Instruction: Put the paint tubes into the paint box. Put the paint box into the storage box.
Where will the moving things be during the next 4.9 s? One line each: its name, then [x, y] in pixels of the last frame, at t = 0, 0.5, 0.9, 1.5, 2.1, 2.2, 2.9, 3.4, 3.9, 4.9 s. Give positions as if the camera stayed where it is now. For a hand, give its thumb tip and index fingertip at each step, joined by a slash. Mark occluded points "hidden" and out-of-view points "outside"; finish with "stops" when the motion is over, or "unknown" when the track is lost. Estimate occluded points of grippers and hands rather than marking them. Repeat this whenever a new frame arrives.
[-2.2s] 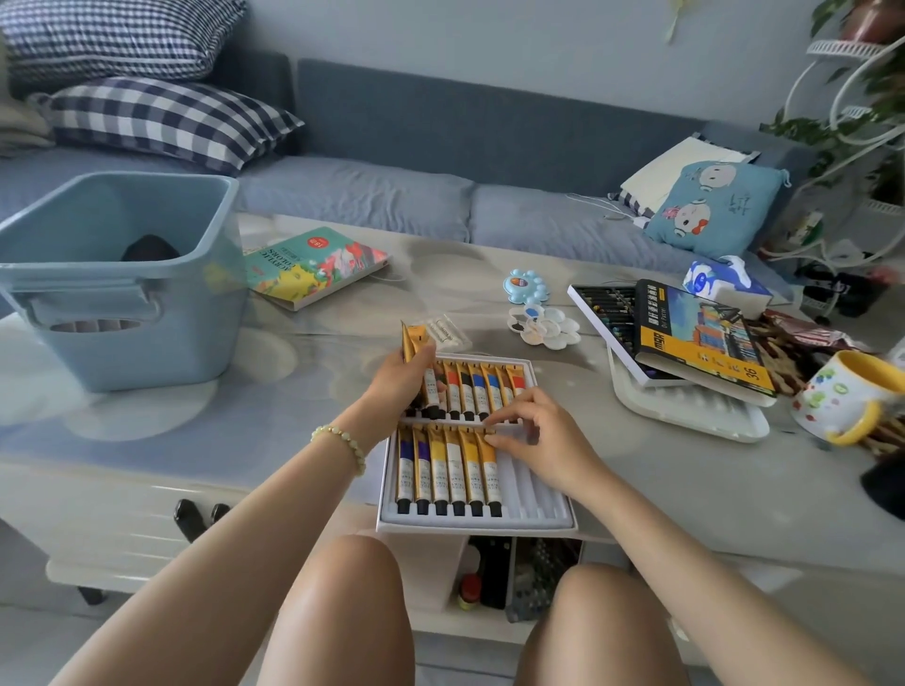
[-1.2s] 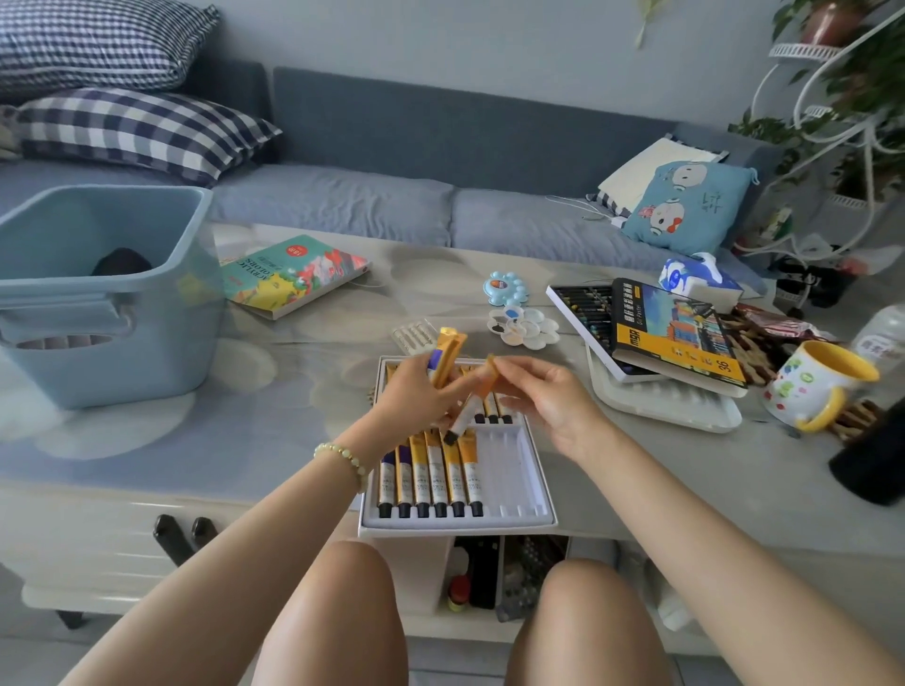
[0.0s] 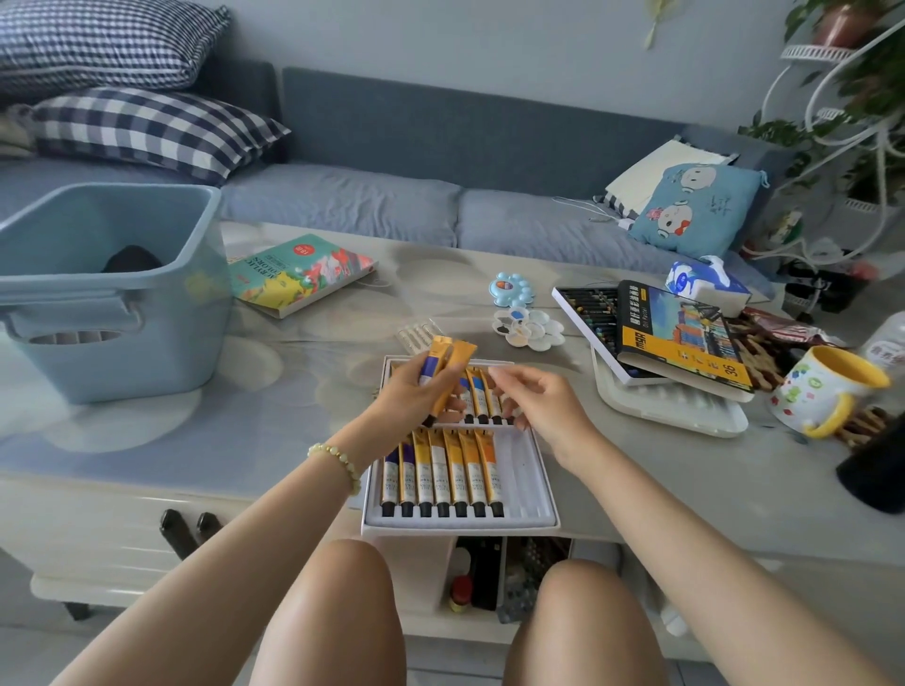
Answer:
green paint tube: [448, 378] [480, 384] [510, 399] [507, 476] [515, 397] stops
blue paint tube: [431, 366] [469, 363] [438, 362] [417, 365] [498, 391] [520, 389] [522, 478] [530, 397] stops
white paint box tray: [460, 441] [460, 441] [460, 441] [460, 441] [460, 441] [460, 441] [460, 441] [458, 442] [450, 378] [486, 344]
teal acrylic paint box lid: [298, 273] [298, 273] [298, 273] [298, 273] [298, 273] [298, 273] [298, 273] [298, 273] [298, 273] [366, 275]
left hand: [462, 362]/[462, 368] [493, 355]/[503, 383] [460, 350]/[462, 372] [430, 356]/[424, 368] [514, 407]/[502, 386] [507, 430]/[496, 383] [487, 418]/[478, 384] [428, 389]/[420, 364] [389, 322]/[389, 308] [358, 284]/[341, 275]
right hand: [492, 370]/[483, 372] [513, 352]/[490, 350] [527, 363]/[527, 357] [496, 436]/[499, 432] [517, 358]/[511, 357] [549, 352]/[547, 348] [509, 439]/[508, 432] [508, 417]/[527, 405] [495, 356]/[506, 324] [529, 339]/[539, 315]

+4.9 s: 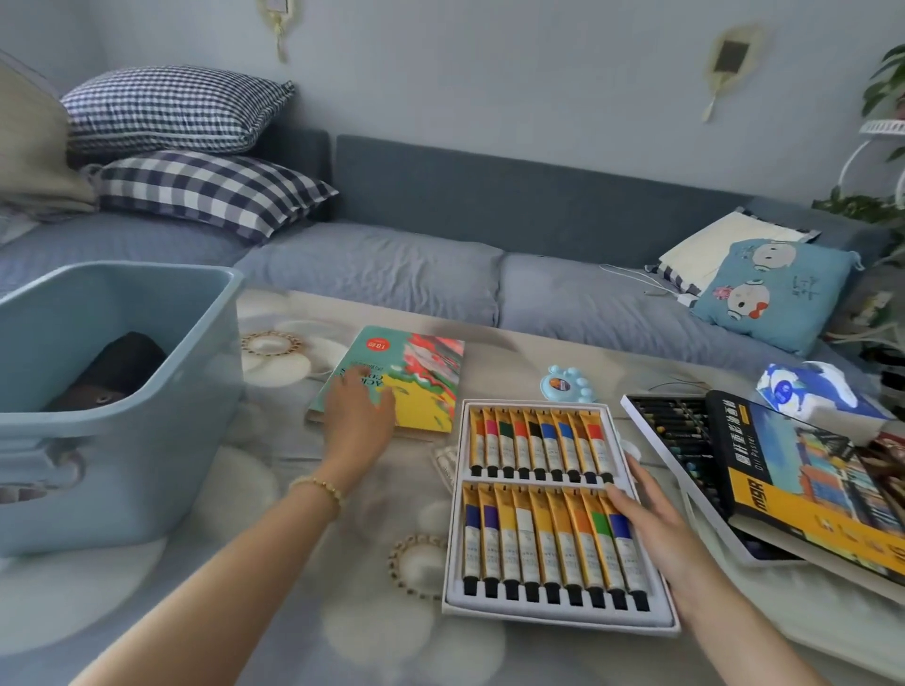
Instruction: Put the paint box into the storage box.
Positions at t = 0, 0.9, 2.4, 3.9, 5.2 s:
white paint box tray: [552, 505] [526, 496] [516, 522] [521, 552] [494, 532]
teal acrylic paint box lid: [396, 379] [454, 377] [406, 344] [500, 388] [493, 440]
left hand: [385, 388]/[366, 373] [425, 392]/[390, 382] [357, 356]/[357, 342] [425, 385]/[426, 359] [442, 440]/[424, 399]
right hand: [605, 487]/[617, 449] [568, 468]/[573, 442] [572, 484]/[590, 437] [549, 493]/[566, 454] [527, 547]/[592, 521]

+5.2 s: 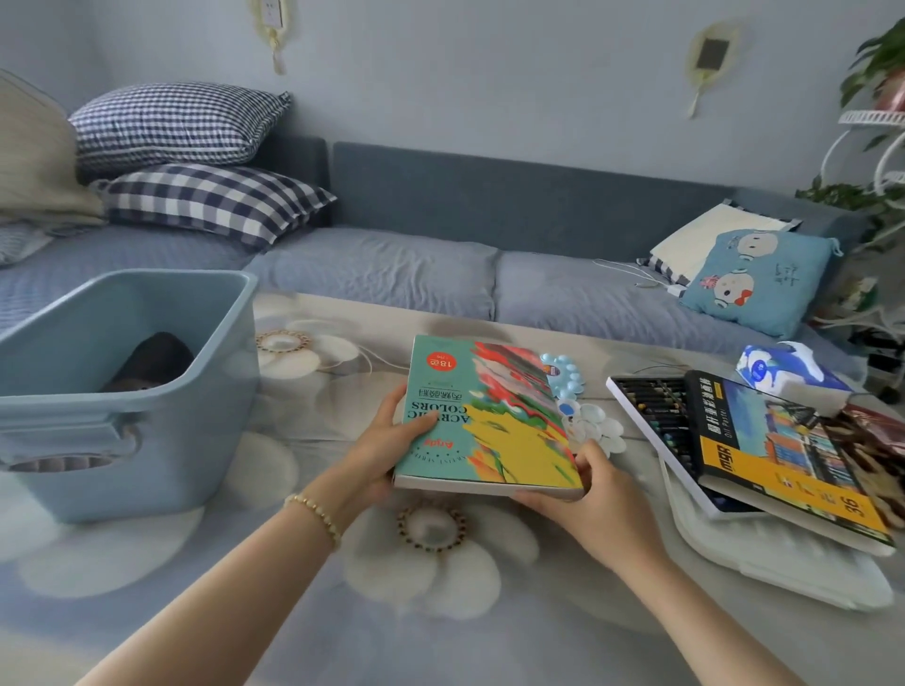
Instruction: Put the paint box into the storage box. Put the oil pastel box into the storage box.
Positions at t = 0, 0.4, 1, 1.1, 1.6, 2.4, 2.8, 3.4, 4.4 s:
white paint box tray: [488, 489] [321, 436] [7, 335] [41, 358] hidden hidden hidden hidden hidden
teal acrylic paint box lid: [485, 413] [318, 367] outside [20, 299] [67, 343] [120, 340] stops
black and yellow oil pastel box lid: [781, 450] [781, 450] [781, 450] [781, 450] [781, 450] [781, 450] [781, 450] [787, 417] [709, 366]
tray of oil pastels: [666, 429] [666, 429] [666, 429] [666, 429] [666, 429] [666, 429] [666, 429] [666, 429] [727, 452]

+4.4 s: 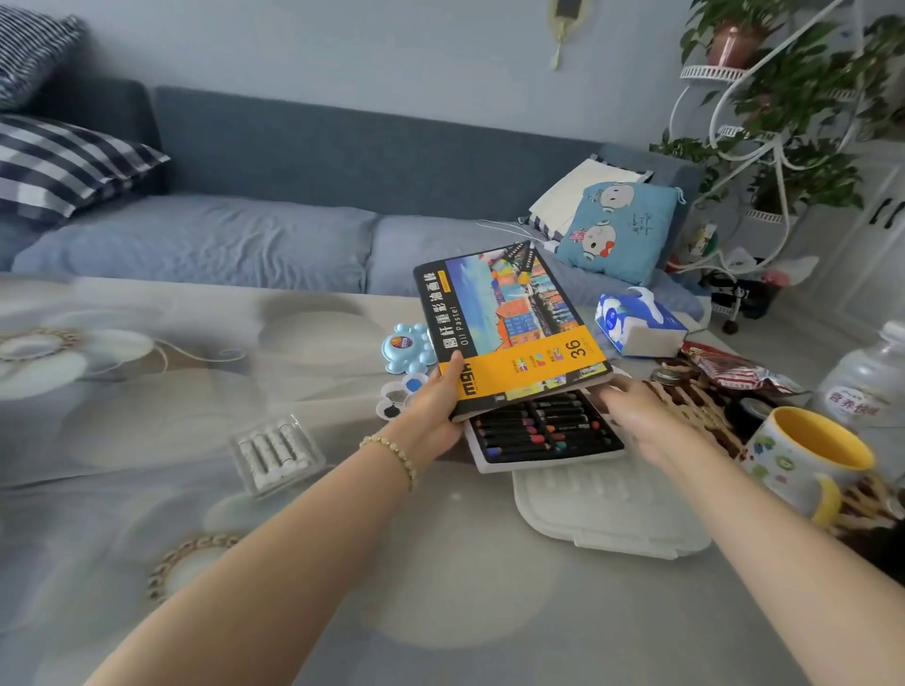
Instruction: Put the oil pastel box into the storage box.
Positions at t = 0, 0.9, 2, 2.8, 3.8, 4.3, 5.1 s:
black and yellow oil pastel box lid: [509, 322] [105, 249] [247, 292] [253, 348] [219, 380] [209, 410] [95, 258]
tray of oil pastels: [540, 421] [190, 451] [160, 509] [167, 529] [90, 495] [143, 493] outside
left hand: [465, 356]/[476, 360] [90, 298]/[128, 302] [171, 327]/[220, 338] [163, 376]/[212, 384] [116, 405]/[151, 398] [108, 433]/[140, 421] outside
right hand: [584, 381]/[578, 377] [382, 387]/[391, 344] [342, 408]/[352, 367] [270, 459]/[302, 433] [217, 529]/[247, 417] [214, 488]/[282, 436] [147, 230]/[109, 246]

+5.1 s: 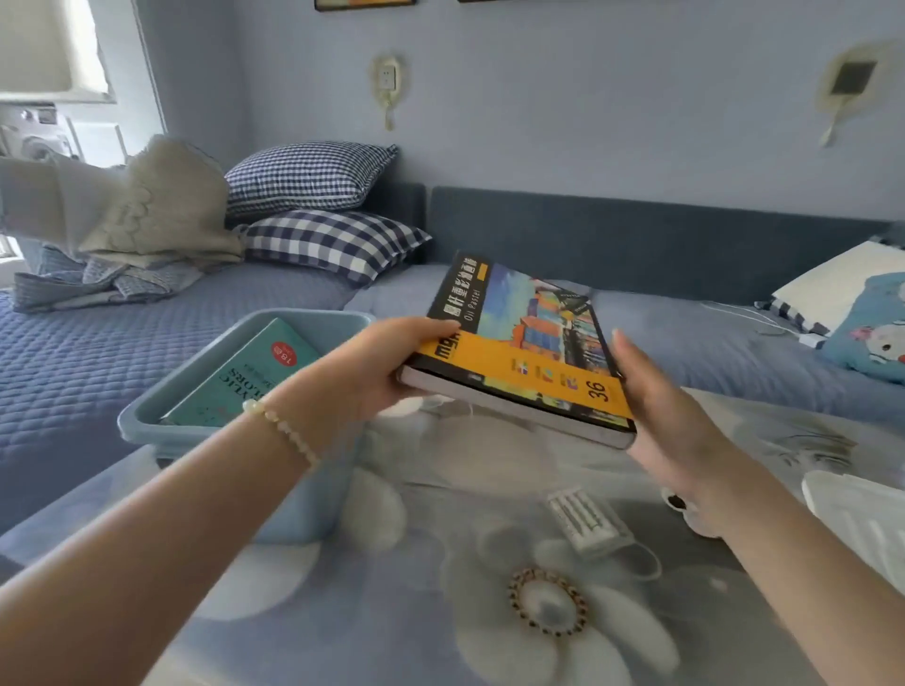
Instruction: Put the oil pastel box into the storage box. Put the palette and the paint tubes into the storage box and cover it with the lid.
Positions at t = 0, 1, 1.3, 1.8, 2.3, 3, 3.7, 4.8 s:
black and yellow oil pastel box lid: [523, 344] [276, 339] [289, 375] [287, 384] [590, 446] stops
tray of oil pastels: [513, 409] [202, 387] [210, 410] hidden hidden hidden hidden hidden
white flower-shaped palette: [690, 511] [690, 511] [690, 511] [690, 511] [690, 511] [741, 485] [837, 437] [462, 303]
blue paw-shaped palette: [679, 436] [679, 436] [679, 436] [679, 436] [679, 436] [679, 436] [683, 435] [413, 287]
clear pack of white paint tubes: [588, 521] [588, 521] [588, 521] [588, 521] [588, 521] [601, 471] [791, 446] [461, 333]
left hand: [463, 333]/[460, 340] [224, 312]/[223, 307] [249, 363]/[238, 363] [269, 359]/[261, 328] [614, 511]/[577, 438] [619, 462]/[606, 469] [717, 452]/[670, 415] [446, 275]/[424, 299]
right hand: [606, 340]/[551, 341] [325, 292]/[312, 323] [320, 291]/[322, 326] [373, 299]/[364, 322] [733, 475]/[735, 459] [726, 481]/[727, 480] [813, 440]/[819, 437] [483, 319]/[476, 321]

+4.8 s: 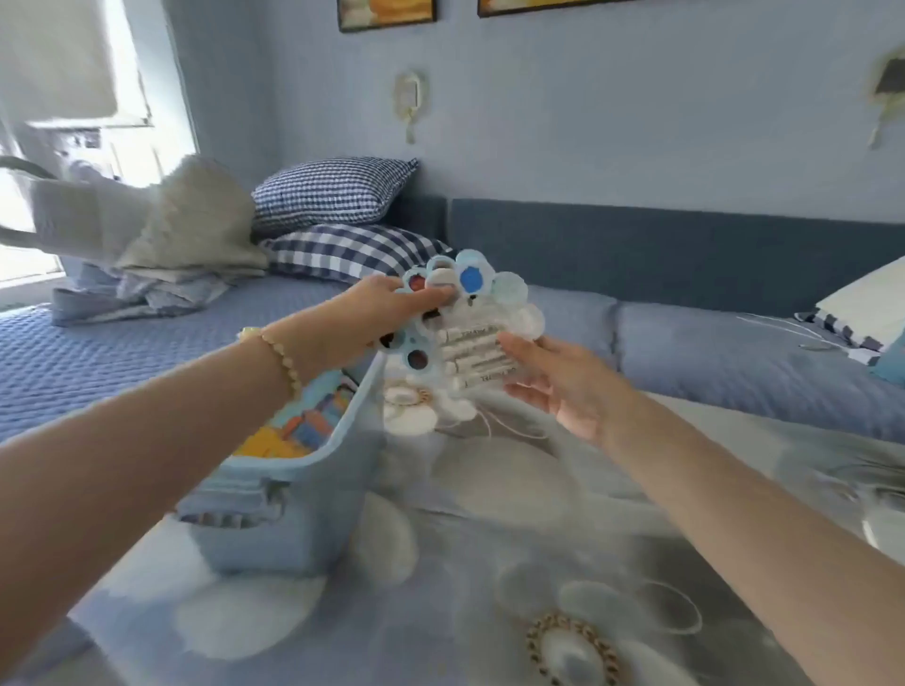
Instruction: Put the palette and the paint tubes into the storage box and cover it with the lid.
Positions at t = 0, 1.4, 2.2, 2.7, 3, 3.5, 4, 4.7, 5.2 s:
white flower-shaped palette: [478, 322] [618, 520] [618, 520] [618, 520] [618, 520] [618, 520] [618, 520] hidden hidden
blue paw-shaped palette: [428, 304] [684, 506] [684, 506] [684, 506] [684, 506] [684, 506] [684, 506] hidden hidden
clear pack of white paint tubes: [478, 354] [447, 402] hidden hidden hidden hidden hidden hidden hidden
blue plastic storage box: [287, 467] [348, 447] [485, 483] [622, 560] [713, 625] [741, 667] stops
white storage box lid with handle: [887, 521] [887, 521] [887, 521] [887, 521] [887, 521] outside [812, 329] [678, 510] [673, 513]
left hand: [460, 292]/[439, 317] [385, 366]/[374, 339] [450, 389]/[430, 356] [541, 414]/[523, 387] [637, 434]/[610, 394] [643, 448]/[629, 414] [515, 185]/[520, 169] [724, 413]/[657, 422] [718, 414]/[664, 420]
right hand: [501, 340]/[493, 341] [510, 327]/[507, 332] [606, 426]/[613, 385] [772, 495]/[752, 446] outside outside outside [806, 435]/[825, 489] [790, 446]/[774, 476]

